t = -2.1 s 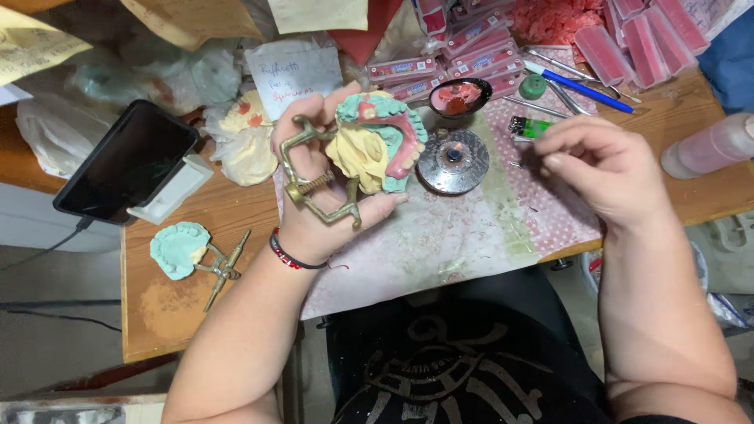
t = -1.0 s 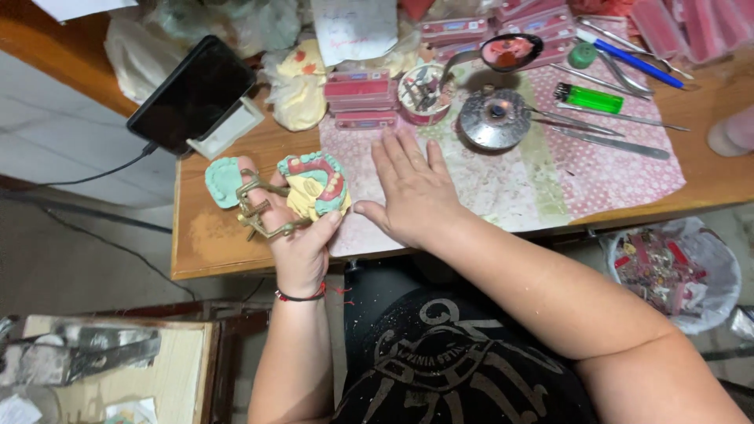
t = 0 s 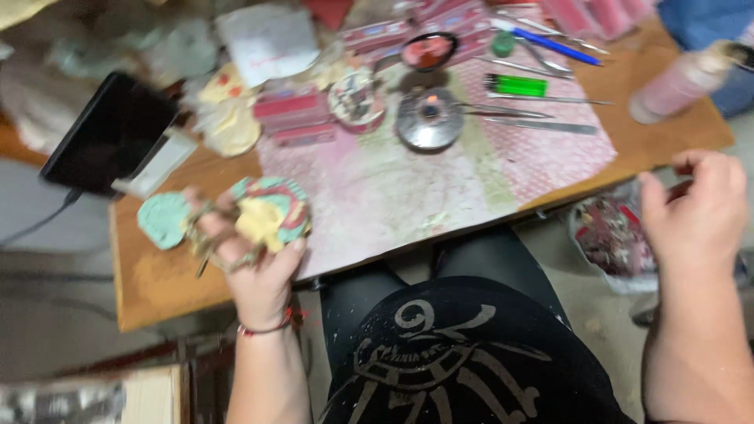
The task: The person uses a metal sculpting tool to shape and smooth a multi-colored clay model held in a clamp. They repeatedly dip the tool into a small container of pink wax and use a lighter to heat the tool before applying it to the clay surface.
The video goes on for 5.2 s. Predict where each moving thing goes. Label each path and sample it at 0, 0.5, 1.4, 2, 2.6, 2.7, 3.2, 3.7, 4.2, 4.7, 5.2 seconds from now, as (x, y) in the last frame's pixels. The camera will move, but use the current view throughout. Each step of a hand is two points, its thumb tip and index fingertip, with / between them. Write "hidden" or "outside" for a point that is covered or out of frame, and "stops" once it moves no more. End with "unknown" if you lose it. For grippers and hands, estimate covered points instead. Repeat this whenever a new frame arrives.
lower dental cast with pink wax on brass articulator: (269, 214) (274, 243) (318, 215) (332, 216) (320, 233) (329, 236) (345, 229) (345, 236) (289, 215) (288, 206) (265, 222)
upper teal dental cast with brass hinge arm: (164, 219) (164, 219) (164, 219) (162, 227) (96, 238) (164, 201) (239, 183) (233, 196) (137, 194) (247, 190) (223, 207)
left hand: (299, 238)/(193, 190) (248, 274)/(233, 201) (262, 253)/(266, 205) (193, 236)/(150, 217) (152, 230)/(107, 195) (215, 206)/(184, 175) (274, 193)/(255, 145) (268, 198)/(236, 157) (172, 188)/(136, 155) (323, 265)/(242, 155) (289, 248)/(204, 178)
right hand: (650, 178)/(680, 163) (348, 201)/(340, 169) (309, 136)/(307, 165) (314, 139)/(322, 166) (294, 143)/(310, 196) (306, 141)/(317, 203) (330, 148)/(303, 180) (319, 147)/(335, 204) (319, 241)/(260, 164) (309, 207)/(279, 166) (300, 165)/(282, 150)

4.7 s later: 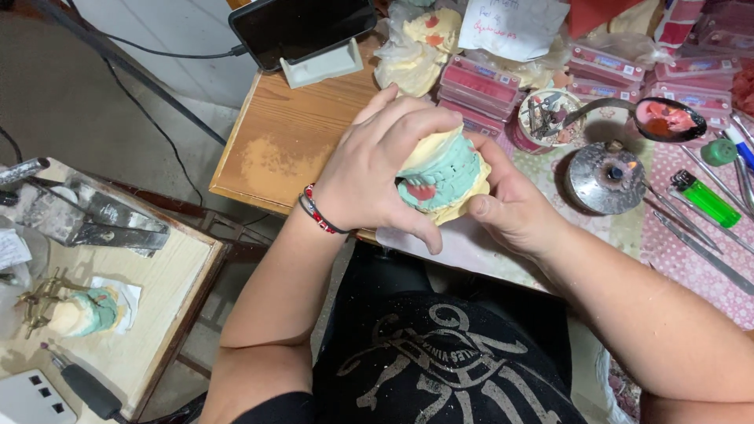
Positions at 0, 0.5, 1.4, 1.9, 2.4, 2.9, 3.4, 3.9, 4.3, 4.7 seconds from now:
lower dental cast with pink wax on brass articulator: (450, 188) (430, 193) (124, 318) (448, 230) (496, 218) (495, 226) (495, 226) (495, 226) (513, 226) (523, 221)
upper teal dental cast with brass hinge arm: (434, 154) (407, 158) (32, 320) (438, 202) (503, 186) (511, 191) (509, 193) (516, 191) (534, 188) (541, 183)
plastic torch bottle with pink liquid: hidden hidden hidden outside outside (535, 264) (528, 264) outside outside outside
left hand: (445, 261)/(453, 120) (427, 228)/(409, 121) (181, 368)/outside (443, 267)/(433, 173) (493, 254)/(499, 167) (502, 264)/(516, 177) (499, 258)/(514, 177) (473, 266)/(511, 169) (495, 254)/(518, 171) (502, 268)/(505, 174)
right hand: (476, 205)/(450, 142) (529, 172)/(469, 131) (206, 240)/(212, 170) (637, 294)/(650, 294) outside (513, 290)/(542, 235) (514, 290)/(534, 241) outside outside outside

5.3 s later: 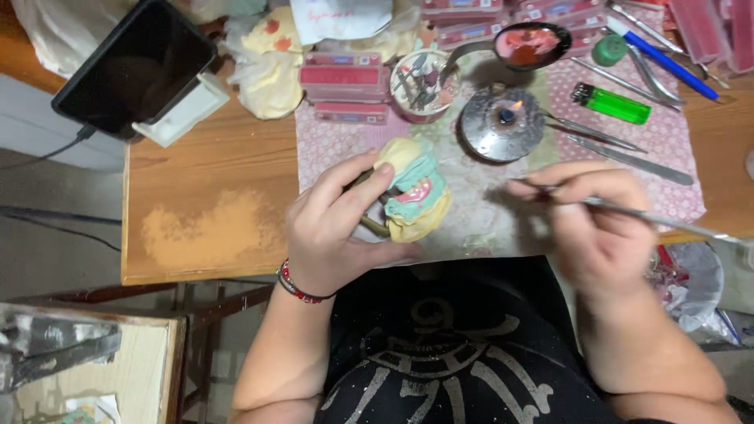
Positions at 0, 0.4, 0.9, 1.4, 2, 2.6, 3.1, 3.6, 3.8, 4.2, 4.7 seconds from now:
lower dental cast with pink wax on brass articulator: (417, 207) (413, 207) (410, 207) (405, 207) (401, 210) (400, 213) (398, 216) (396, 216) (393, 217) (386, 220) (386, 219)
upper teal dental cast with brass hinge arm: (406, 164) (405, 162) (401, 160) (400, 160) (396, 162) stops
long metal sculpting tool: (624, 211) (544, 207) (542, 212) (543, 212) (532, 228) (526, 234) (514, 247) (517, 240) (516, 241) (506, 252) (510, 231)
left hand: (424, 249)/(388, 171) (422, 243)/(389, 170) (421, 243)/(390, 170) (414, 242)/(387, 168) (414, 247)/(386, 168) (412, 249)/(386, 168) (416, 249)/(387, 169) (410, 252)/(386, 169) (406, 254)/(385, 167) (402, 258)/(386, 168) (411, 249)/(385, 168)
right hand: (562, 205)/(563, 200) (467, 195)/(491, 194) (467, 194)/(487, 197) (467, 196)/(490, 198) (460, 204)/(480, 205) (456, 208)/(475, 212) (445, 212)/(463, 218) (450, 212)/(471, 216) (447, 212)/(467, 217) (432, 213)/(448, 220) (431, 211)/(451, 212)

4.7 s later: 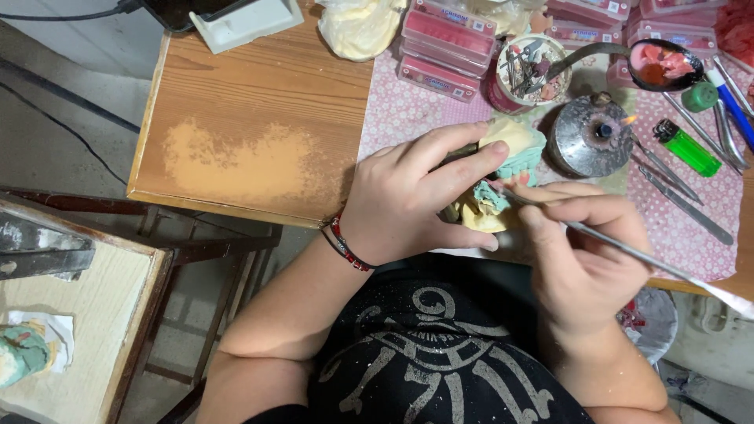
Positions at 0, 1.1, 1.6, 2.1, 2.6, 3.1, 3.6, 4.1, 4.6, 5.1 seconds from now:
lower dental cast with pink wax on brass articulator: (485, 204) (511, 206) (499, 212) (468, 227) (489, 225) (474, 221) (472, 224) (472, 225) (469, 222) (465, 221)
upper teal dental cast with brass hinge arm: (514, 146) (517, 157) (503, 160) (466, 184) (454, 207) (450, 197) (448, 200) (449, 198) (447, 195) (445, 192)
long metal sculpting tool: (627, 250) outside outside (559, 243) (569, 286) (621, 239) (625, 237) (624, 244) (627, 239) (608, 263)
left hand: (506, 242)/(502, 150) (503, 254)/(496, 161) (484, 249)/(476, 160) (420, 242)/(459, 157) (459, 252)/(462, 176) (435, 224)/(473, 173) (425, 223)/(476, 181) (425, 222)/(474, 174) (426, 224)/(470, 168) (427, 226)/(469, 166)
right hand: (529, 208)/(555, 215) (729, 44)/outside (750, 58)/outside (501, 241)/(526, 225) (507, 261)/(545, 244) (521, 203)/(536, 196) (510, 202)/(534, 204) (513, 209)/(533, 213) (517, 213)/(537, 211) (497, 221)/(522, 221)

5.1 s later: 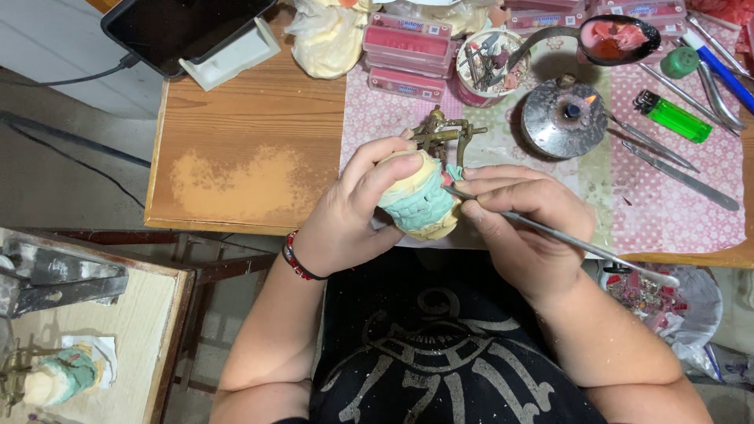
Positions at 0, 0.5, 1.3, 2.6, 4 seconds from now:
upper teal dental cast with brass hinge arm: (410, 187) (409, 185) (409, 186) (410, 187) (425, 176)
long metal sculpting tool: (562, 237) (551, 215) (560, 224) (556, 216) (749, 177)
right hand: (456, 208)/(478, 205) (473, 198)/(494, 201) (463, 205)/(486, 204) (466, 205)/(493, 204) (659, 134)/(709, 143)

